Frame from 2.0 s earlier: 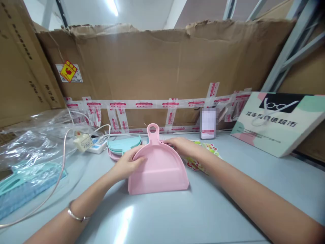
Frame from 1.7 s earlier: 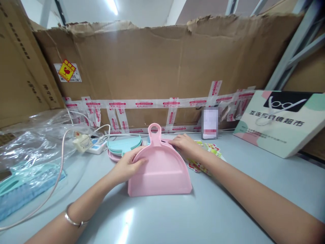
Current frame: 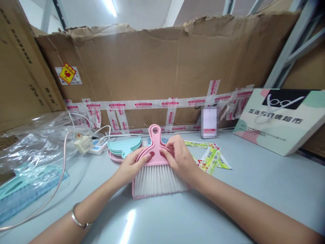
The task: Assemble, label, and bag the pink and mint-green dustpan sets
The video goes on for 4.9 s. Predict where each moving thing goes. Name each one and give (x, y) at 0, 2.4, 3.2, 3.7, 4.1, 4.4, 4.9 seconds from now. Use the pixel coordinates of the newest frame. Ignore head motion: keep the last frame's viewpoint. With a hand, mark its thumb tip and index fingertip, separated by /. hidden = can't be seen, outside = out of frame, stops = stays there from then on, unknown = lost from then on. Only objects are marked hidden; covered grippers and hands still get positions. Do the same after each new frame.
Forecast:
pink dustpan: (159, 168) (159, 165) (160, 168) (158, 166) (156, 167) (155, 164) (155, 163)
pink brush with white bristles: (158, 166) (158, 162) (159, 164) (157, 164) (155, 163) (154, 159) (154, 159)
left hand: (151, 154)/(155, 147) (151, 159)/(152, 149) (153, 159)/(153, 150) (152, 159)/(152, 149) (151, 158)/(151, 150) (149, 154)/(148, 149) (150, 155)/(149, 148)

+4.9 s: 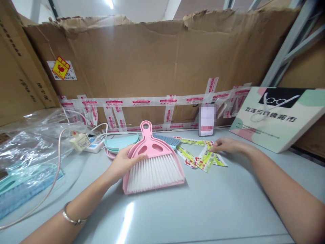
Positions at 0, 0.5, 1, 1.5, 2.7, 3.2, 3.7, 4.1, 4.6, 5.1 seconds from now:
pink dustpan: (152, 161) (153, 161) (152, 158) (150, 157) (155, 152) (162, 154) (179, 138) (166, 153) (163, 162) (167, 154)
pink brush with white bristles: (152, 157) (153, 157) (151, 154) (149, 151) (154, 146) (160, 146) (177, 133) (165, 146) (162, 154) (165, 146)
green and yellow paper label: (207, 157) (207, 157) (193, 157) (155, 162) (160, 155) (166, 155) (184, 140) (174, 151) (170, 160) (174, 155)
clear plastic bag: hidden hidden hidden hidden hidden (41, 127) (121, 131) (118, 146) (131, 125) (156, 127)
left hand: (147, 153)/(146, 146) (147, 153)/(147, 146) (146, 151)/(145, 146) (144, 149)/(143, 145) (149, 154)/(141, 137) (84, 122)/(82, 114) (106, 158)/(112, 158) (117, 157)/(115, 142) (127, 166)/(135, 143) (143, 185)/(153, 157)
right hand: (207, 152)/(217, 151) (207, 149)/(216, 149) (190, 146)/(193, 145) (165, 154)/(170, 154) (167, 156)/(164, 146) (170, 151)/(170, 145) (185, 140)/(185, 132) (177, 147)/(173, 141) (174, 154)/(170, 147) (180, 153)/(176, 143)

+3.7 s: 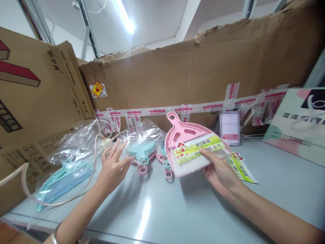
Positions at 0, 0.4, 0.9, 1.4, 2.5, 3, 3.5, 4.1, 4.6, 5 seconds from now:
pink dustpan: (193, 146) (180, 159) (177, 168) (181, 160) (170, 159) (171, 162) (169, 157) (169, 153) (171, 147) (171, 150)
pink brush with white bristles: (191, 141) (179, 152) (176, 160) (178, 152) (170, 153) (170, 156) (168, 152) (168, 148) (170, 142) (171, 146)
green and yellow paper label: (198, 148) (188, 159) (184, 167) (188, 162) (172, 163) (172, 164) (170, 157) (171, 154) (173, 152) (174, 154)
clear plastic bag: (140, 137) (137, 150) (148, 133) (170, 135) (167, 141) (169, 149) (168, 149) (169, 151) (172, 151) (172, 154)
left hand: (128, 159)/(132, 160) (137, 160)/(135, 147) (144, 168)/(151, 148) (158, 186)/(166, 161) (161, 162)/(156, 152) (159, 160)/(160, 157) (157, 162)/(160, 153) (162, 164)/(165, 162) (159, 161)/(159, 166) (159, 162)/(161, 177)
right hand: (199, 148)/(200, 141) (190, 155)/(188, 149) (187, 161)/(185, 154) (193, 160)/(190, 150) (191, 155)/(200, 158) (187, 159)/(182, 157) (191, 170)/(180, 152) (185, 160)/(182, 159) (189, 155)/(191, 163) (189, 157)/(187, 155)

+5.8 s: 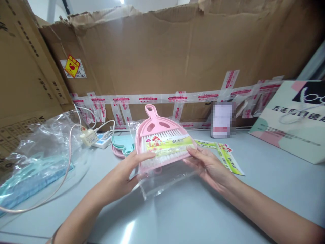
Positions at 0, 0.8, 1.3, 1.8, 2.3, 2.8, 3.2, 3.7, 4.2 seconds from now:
pink dustpan: (162, 139) (158, 137) (155, 137) (161, 139) (171, 141) (240, 149) (267, 152) (275, 155) (275, 155)
pink brush with white bristles: (161, 134) (157, 134) (155, 137) (161, 138) (171, 137) (237, 145) (266, 148) (271, 151) (271, 151)
green and yellow paper label: (168, 143) (163, 147) (158, 152) (164, 156) (177, 152) (243, 156) (273, 158) (277, 160) (284, 163)
clear plastic bag: (164, 155) (158, 142) (155, 144) (161, 146) (168, 148) (253, 154) (274, 155) (303, 172) (303, 172)
left hand: (145, 175)/(154, 156) (141, 158)/(142, 160) (148, 160)/(132, 157) (138, 160)/(124, 141) (138, 160)/(129, 142) (139, 161)/(138, 147) (144, 164)/(148, 153) (140, 157)/(144, 152) (117, 149)/(122, 146)
right hand: (185, 147)/(181, 144) (188, 148)/(185, 138) (179, 155)/(177, 150) (188, 151)/(183, 153) (200, 142)/(200, 149) unknown

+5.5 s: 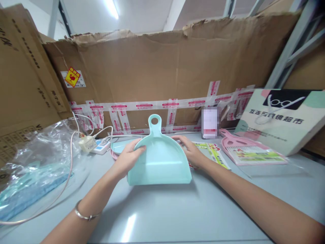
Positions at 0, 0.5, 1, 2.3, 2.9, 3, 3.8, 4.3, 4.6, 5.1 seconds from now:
mint-green dustpan: (158, 159) (163, 161) (158, 165) (161, 163) (165, 163) (166, 165) (160, 175) (160, 170) (157, 161) (144, 150)
mint-green brush with blue bristles: hidden (177, 138) (174, 137) (162, 157) (164, 157) (164, 158) (158, 169) (159, 164) (157, 156) (144, 145)
left hand: (148, 146)/(150, 141) (150, 147)/(154, 142) (147, 147)/(151, 140) (156, 147)/(158, 145) (154, 146)/(155, 141) (154, 146)/(156, 142) (155, 151)/(155, 157) (154, 150)/(156, 147) (149, 143)/(151, 142) (136, 134)/(137, 133)
right hand: (173, 146)/(169, 144) (182, 135)/(178, 133) (187, 132)/(185, 133) (177, 145)/(174, 142) (173, 143)/(170, 140) (172, 144)/(168, 144) (164, 157)/(158, 150) (166, 152)/(162, 149) (176, 139)/(171, 141) (193, 170)/(195, 159)

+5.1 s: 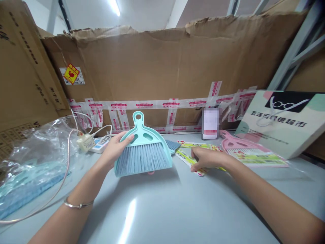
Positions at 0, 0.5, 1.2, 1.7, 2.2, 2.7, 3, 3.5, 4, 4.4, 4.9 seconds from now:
mint-green dustpan: (143, 150) (146, 153) (150, 157) (150, 156) (154, 158) (155, 156) (155, 154) (154, 143) (163, 151) (163, 152) (162, 156)
mint-green brush with blue bristles: (142, 146) (146, 149) (150, 153) (149, 151) (153, 154) (154, 150) (154, 149) (153, 139) (161, 146) (161, 147) (160, 151)
green and yellow paper label: (190, 163) (190, 175) (197, 181) (202, 148) (167, 173) (158, 160) (159, 159) (157, 146) (165, 157) (167, 159) (171, 167)
left hand: (135, 134)/(136, 133) (140, 138)/(140, 137) (145, 142)/(146, 141) (143, 141)/(144, 140) (147, 144)/(147, 143) (149, 144)/(148, 142) (154, 152)/(147, 140) (150, 145)/(141, 135) (78, 116)/(79, 117) (68, 142)/(56, 149) (83, 106)/(89, 104)
right hand: (192, 171)/(194, 161) (178, 160)/(179, 149) (186, 168)/(185, 155) (207, 136)/(206, 132) (172, 155)/(177, 153) (169, 152)/(173, 152) (170, 151)/(173, 151) (175, 148)/(177, 135) (167, 151)/(167, 145) (168, 150)/(167, 144) (172, 152)/(168, 146)

